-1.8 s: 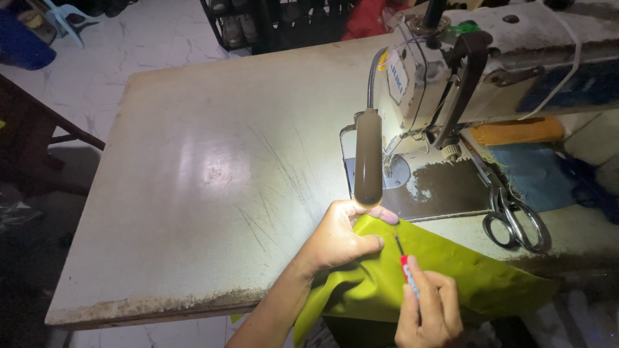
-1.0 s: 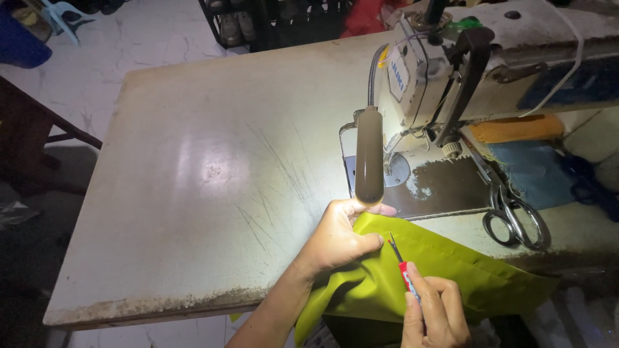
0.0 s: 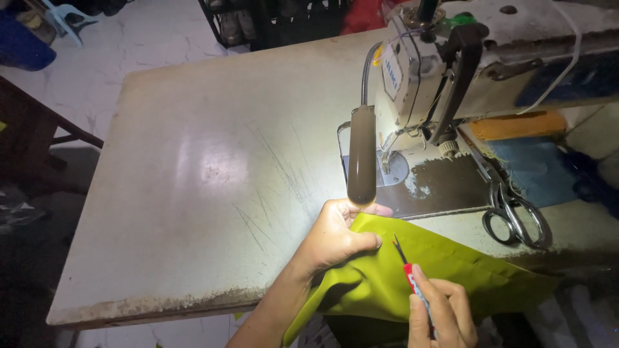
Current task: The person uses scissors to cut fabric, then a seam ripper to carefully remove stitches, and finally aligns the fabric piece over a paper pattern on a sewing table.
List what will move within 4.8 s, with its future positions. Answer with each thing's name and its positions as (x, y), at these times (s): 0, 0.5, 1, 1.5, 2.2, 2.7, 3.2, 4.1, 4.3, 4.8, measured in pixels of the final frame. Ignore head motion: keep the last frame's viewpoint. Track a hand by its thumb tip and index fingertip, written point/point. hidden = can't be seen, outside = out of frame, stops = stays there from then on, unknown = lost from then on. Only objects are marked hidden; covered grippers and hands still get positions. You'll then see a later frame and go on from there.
red-handled seam ripper: (412, 277) (407, 276) (400, 272) (417, 257) (410, 265) (380, 282) (381, 284) (385, 284) (374, 285) (368, 285)
green fabric piece with paper pattern: (406, 274) (406, 273) (406, 275) (399, 274) (388, 270) (386, 273) (386, 274) (381, 279) stops
left hand: (380, 241)/(393, 215) (379, 240)/(394, 215) (380, 242)/(394, 216) (379, 247)/(389, 205) (349, 232)/(358, 216) (352, 238)/(361, 224) (355, 241)/(360, 223) (348, 244)/(355, 219) (342, 244)/(357, 220) (339, 244)/(358, 219)
right hand: (417, 290)/(412, 269) (415, 291)/(408, 269) (405, 291)/(404, 267) (419, 274)/(420, 248) (409, 279)/(411, 255) (383, 293)/(382, 271) (383, 296)/(382, 272) (385, 297)/(386, 273) (377, 299)/(376, 275) (371, 298)/(370, 274)

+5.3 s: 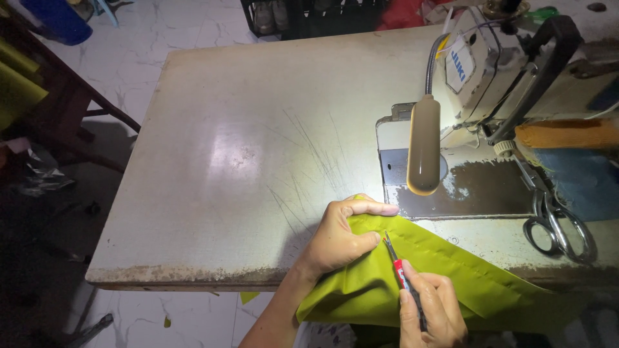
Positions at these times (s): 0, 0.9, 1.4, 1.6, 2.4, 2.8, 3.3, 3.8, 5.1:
red-handled seam ripper: (401, 276) (409, 264) (381, 268) (381, 270) (377, 267) (381, 249) (370, 265) stops
green fabric piece with paper pattern: (416, 274) (393, 270) (391, 269) (391, 269) (398, 272) stops
left hand: (374, 234)/(397, 214) (354, 229)/(357, 210) (356, 231)/(360, 213) (356, 230)/(359, 210) (359, 232)/(362, 210) (359, 233)/(359, 206) (357, 232)/(359, 207) (356, 231)/(359, 208) (360, 233)/(360, 209)
right hand: (405, 288)/(404, 264) (407, 276)/(410, 252) (384, 281)/(386, 257) (384, 283)/(384, 258) (378, 278)/(381, 254) (382, 268)/(384, 243) (371, 278)/(373, 254) (371, 279)/(372, 255) (376, 282)/(378, 258)

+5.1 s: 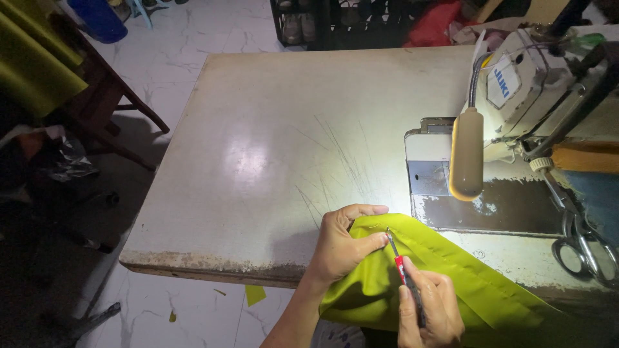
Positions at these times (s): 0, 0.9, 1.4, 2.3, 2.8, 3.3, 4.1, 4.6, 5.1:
red-handled seam ripper: (402, 271) (408, 271) (404, 273) (403, 273) (402, 273) (401, 272) (400, 271) (396, 260) (528, 259)
green fabric piece with paper pattern: (428, 278) (429, 281) (428, 280) (428, 280) (429, 279) (428, 279) (429, 280) (429, 282) (410, 281)
right hand: (404, 284)/(406, 261) (408, 283)/(411, 261) (405, 287)/(408, 264) (404, 286)/(407, 263) (404, 286)/(407, 262) (403, 286)/(406, 263) (403, 286)/(405, 261) (400, 275)/(402, 251) (533, 274)/(541, 250)

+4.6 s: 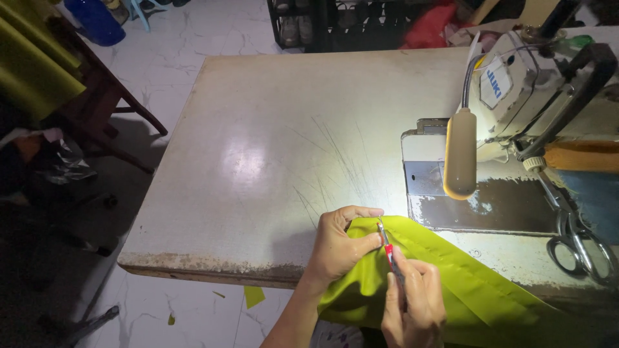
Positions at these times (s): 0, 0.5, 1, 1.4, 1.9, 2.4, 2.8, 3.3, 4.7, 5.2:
red-handled seam ripper: (392, 259) (520, 257) outside (614, 201) (506, 243) (512, 257) (488, 247) (474, 241) (602, 201) (600, 199)
green fabric piece with paper pattern: (426, 280) (406, 280) (421, 289) (440, 293) (419, 288) (419, 288) (419, 288) (419, 288) hidden (233, 230)
clear plastic seam ripper cap: hidden hidden hidden hidden hidden (447, 216) (453, 227) (445, 222) (583, 186) (583, 183)
left hand: (384, 238)/(386, 217) (380, 236)/(379, 211) (372, 235)/(373, 216) (367, 235)/(385, 215) (479, 253)/(475, 223) (437, 220)/(436, 209) (460, 243)/(463, 239) (446, 232)/(443, 205) unknown
right hand: (396, 273)/(398, 249) (527, 272)/(535, 247) outside (607, 212)/(616, 197) (499, 259)/(498, 248) (515, 263)/(514, 246) (493, 256)/(488, 233) (481, 247)/(474, 229) (606, 220)/(607, 204) (608, 221)/(609, 204)

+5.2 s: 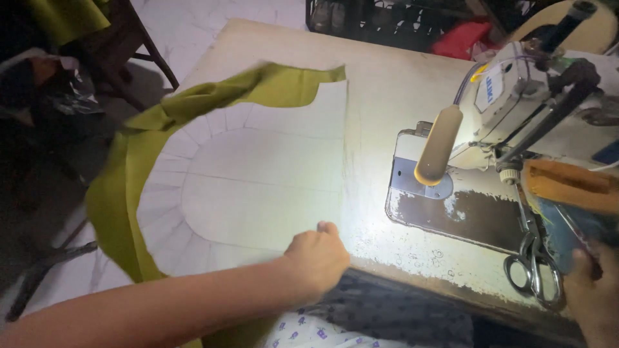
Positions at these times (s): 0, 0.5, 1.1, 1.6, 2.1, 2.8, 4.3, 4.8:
green fabric piece with paper pattern: (222, 184) (254, 177) (263, 192) (270, 188) (268, 187) (266, 187) (266, 191) (273, 183)
left hand: (320, 259)/(328, 242) (352, 190)/(351, 153) (374, 163)/(381, 161) (382, 169)/(383, 174) (381, 177)/(370, 179) (386, 160)/(369, 156) (379, 165)/(369, 176) (361, 167)/(363, 162)
right hand: (578, 255)/(583, 240) (562, 254)/(563, 251) (403, 197)/(395, 185) (402, 202)/(389, 185) (387, 169)/(386, 180) (388, 162)/(384, 175) (390, 164)/(388, 172) (378, 188)/(370, 176)

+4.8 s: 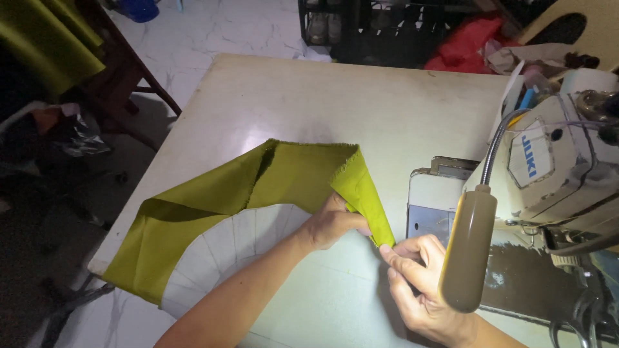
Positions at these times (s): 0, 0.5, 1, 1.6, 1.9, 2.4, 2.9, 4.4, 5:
green fabric piece with paper pattern: (271, 251) (272, 252) (277, 252) (272, 252) (271, 251) (272, 250) (273, 251) (319, 265) (317, 263)
left hand: (371, 230)/(373, 226) (371, 235)/(372, 232) (380, 234)/(383, 233) (401, 236)/(392, 245) (400, 234)/(380, 244) (389, 237)/(369, 241) (389, 234)/(369, 240) (450, 267)/(447, 247) (441, 268)/(461, 243)
right hand: (392, 266)/(382, 250) (403, 273)/(396, 272) (400, 249)/(402, 247) (402, 234)/(412, 252) (402, 232)/(408, 247) (408, 231)/(418, 249) (411, 225)/(419, 243) (465, 297)/(454, 275) (481, 314)/(459, 288)

